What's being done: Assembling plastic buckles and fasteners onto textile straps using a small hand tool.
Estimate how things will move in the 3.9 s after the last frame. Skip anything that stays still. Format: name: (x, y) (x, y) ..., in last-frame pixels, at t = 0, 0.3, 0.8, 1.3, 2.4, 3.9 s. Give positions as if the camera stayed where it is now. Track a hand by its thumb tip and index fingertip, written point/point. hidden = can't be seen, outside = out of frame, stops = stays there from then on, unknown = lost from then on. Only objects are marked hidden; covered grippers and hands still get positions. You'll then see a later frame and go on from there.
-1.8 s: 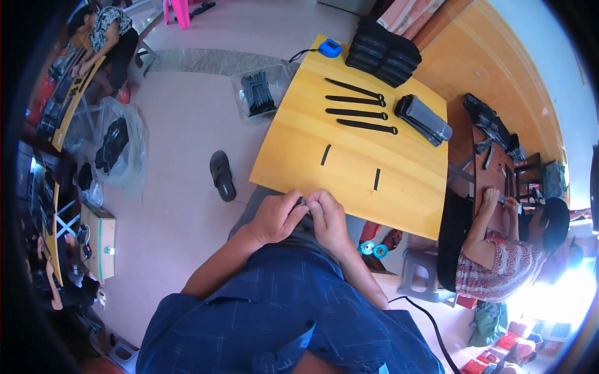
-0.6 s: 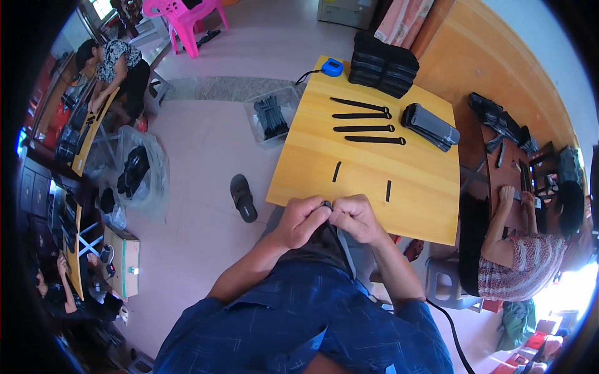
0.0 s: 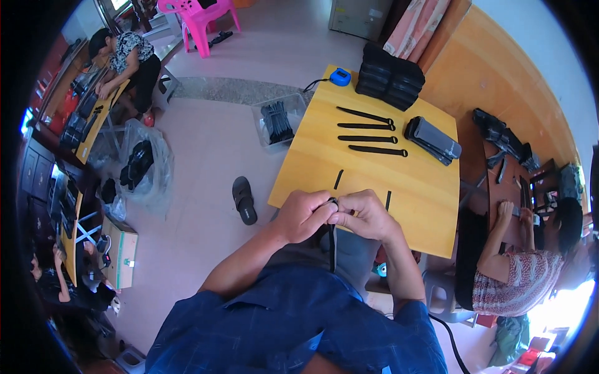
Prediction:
gray hook-and-loop strap with logo: (331, 239) (334, 247) (345, 198) (330, 151) (425, 179) (430, 179)
black and gray hook-and-loop strap: (333, 241) (335, 249) (359, 196) (429, 195) (411, 266) (392, 221)
left hand: (334, 205)/(323, 212) (332, 219)/(320, 224) (307, 169)/(307, 185) (266, 125)/(274, 140) (408, 164)/(409, 171) (390, 233)/(388, 219)
right hand: (327, 222)/(343, 219) (331, 230)/(348, 229) (379, 192)/(371, 206) (476, 214)/(465, 217) (447, 263)/(438, 265) (401, 218)/(401, 226)

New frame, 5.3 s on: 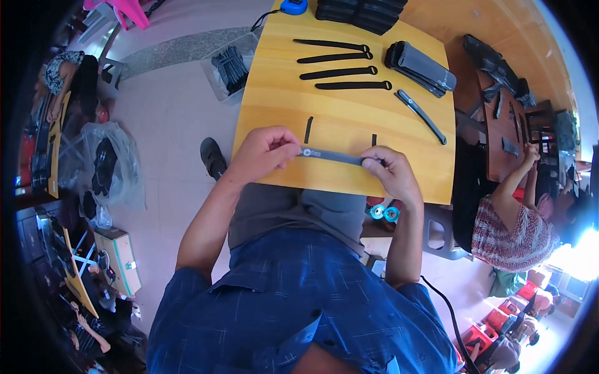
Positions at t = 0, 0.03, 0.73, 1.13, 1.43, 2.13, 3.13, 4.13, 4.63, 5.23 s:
black and gray hook-and-loop strap: (337, 156) (337, 154) (344, 126) (342, 129) (340, 128) (346, 130) (343, 128) (343, 127) (301, 92) (318, 150)
left hand: (297, 150)/(299, 152) (297, 148)/(299, 149) (300, 115)/(295, 117) (298, 120)/(291, 122) (297, 119)/(290, 122) (306, 120)/(298, 127) (303, 119)/(292, 120) (333, 128)/(332, 122) (308, 130)/(306, 128) (285, 133)/(289, 130)
right hand: (363, 162)/(363, 161) (365, 161)/(365, 158) (383, 132)/(383, 131) (380, 132)/(382, 132) (380, 131)/(381, 132) (388, 130)/(388, 131) (383, 131)/(387, 130) (354, 152)/(355, 148) (332, 151)/(346, 130) (347, 166)/(342, 167)

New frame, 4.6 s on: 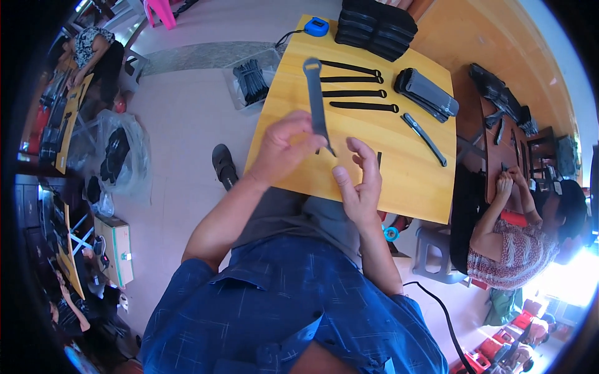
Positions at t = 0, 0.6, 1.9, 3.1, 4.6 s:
black and gray hook-and-loop strap: (317, 105) (327, 161) (346, 142) (346, 144) (346, 139)
left hand: (321, 140)/(319, 138) (299, 142)/(303, 139) (308, 130)/(302, 135) (309, 133)/(302, 136) (327, 165)/(331, 133)
right hand: (340, 162)/(355, 143) (352, 178)/(348, 179) (385, 152)/(386, 153) (385, 152)/(386, 153) (335, 168)/(350, 140)

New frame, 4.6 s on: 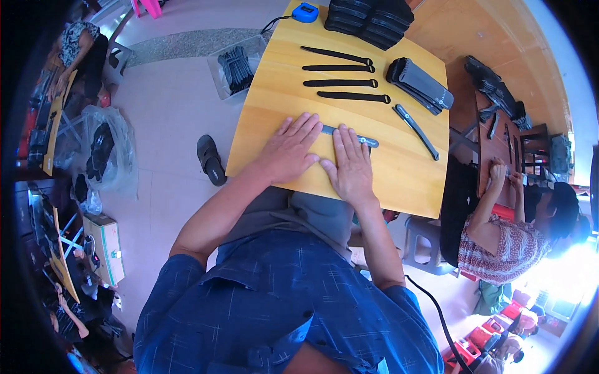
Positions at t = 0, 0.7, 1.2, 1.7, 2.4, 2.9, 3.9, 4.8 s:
black and gray hook-and-loop strap: (354, 95) (354, 95) (354, 95) (370, 95) (346, 143) (336, 151) (336, 142) (335, 141)
left hand: (314, 158)/(318, 124) (312, 159)/(306, 118) (281, 161)/(276, 132) (279, 158)/(274, 136) (295, 145)/(301, 143) (292, 136)/(293, 138) (293, 128)/(287, 133) (294, 131)/(286, 134)

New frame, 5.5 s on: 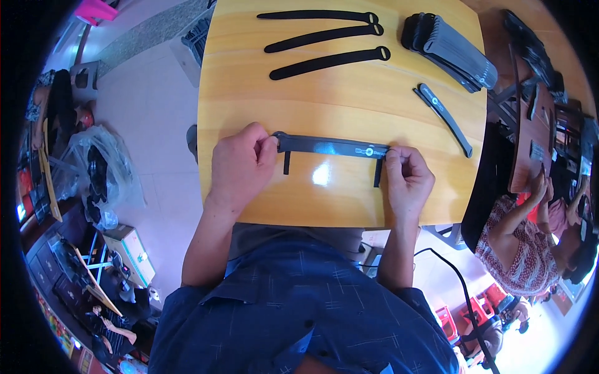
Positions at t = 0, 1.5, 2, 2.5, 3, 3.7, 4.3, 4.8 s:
black and gray hook-and-loop strap: (329, 61) (329, 61) (329, 61) (329, 61) (336, 64) (316, 72) (300, 75) (241, 94)
black and gray hook-and-loop strap: (323, 36) (323, 36) (323, 36) (323, 36) (323, 36) (334, 51) (329, 38) (334, 43)
black and gray hook-and-loop strap: (318, 14) (318, 14) (318, 14) (318, 14) (318, 14) (350, 30) (344, 20) (345, 22)
left hand: (272, 138)/(262, 146) (314, 178)/(298, 124) (308, 178)/(288, 126) (333, 105)/(323, 60) (321, 70)/(315, 63) (296, 75)/(296, 70) (279, 79)/(277, 76) (225, 108)/(216, 100)
right hand: (392, 151)/(390, 151) (336, 171)/(351, 130) (349, 174)/(372, 134) (376, 174)/(409, 148) (387, 173)/(400, 155) (388, 165)/(397, 148) (364, 79)/(371, 52) (369, 81)/(379, 53)

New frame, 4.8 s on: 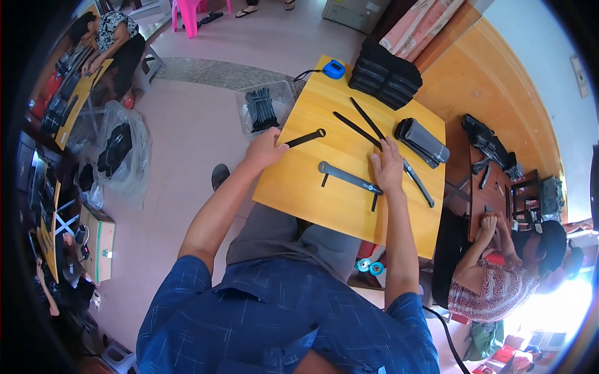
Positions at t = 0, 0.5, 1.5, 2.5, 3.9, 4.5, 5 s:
black and gray hook-and-loop strap: (298, 141) (333, 155) (355, 203) (350, 184) stops
left hand: (284, 145)/(278, 139) (314, 180)/(307, 181) (315, 194)/(313, 200) (315, 172)/(309, 175) stops
right hand: (373, 155)/(381, 140) (315, 183)/(316, 161) (384, 211)/(383, 209) (384, 199)/(381, 206) stops

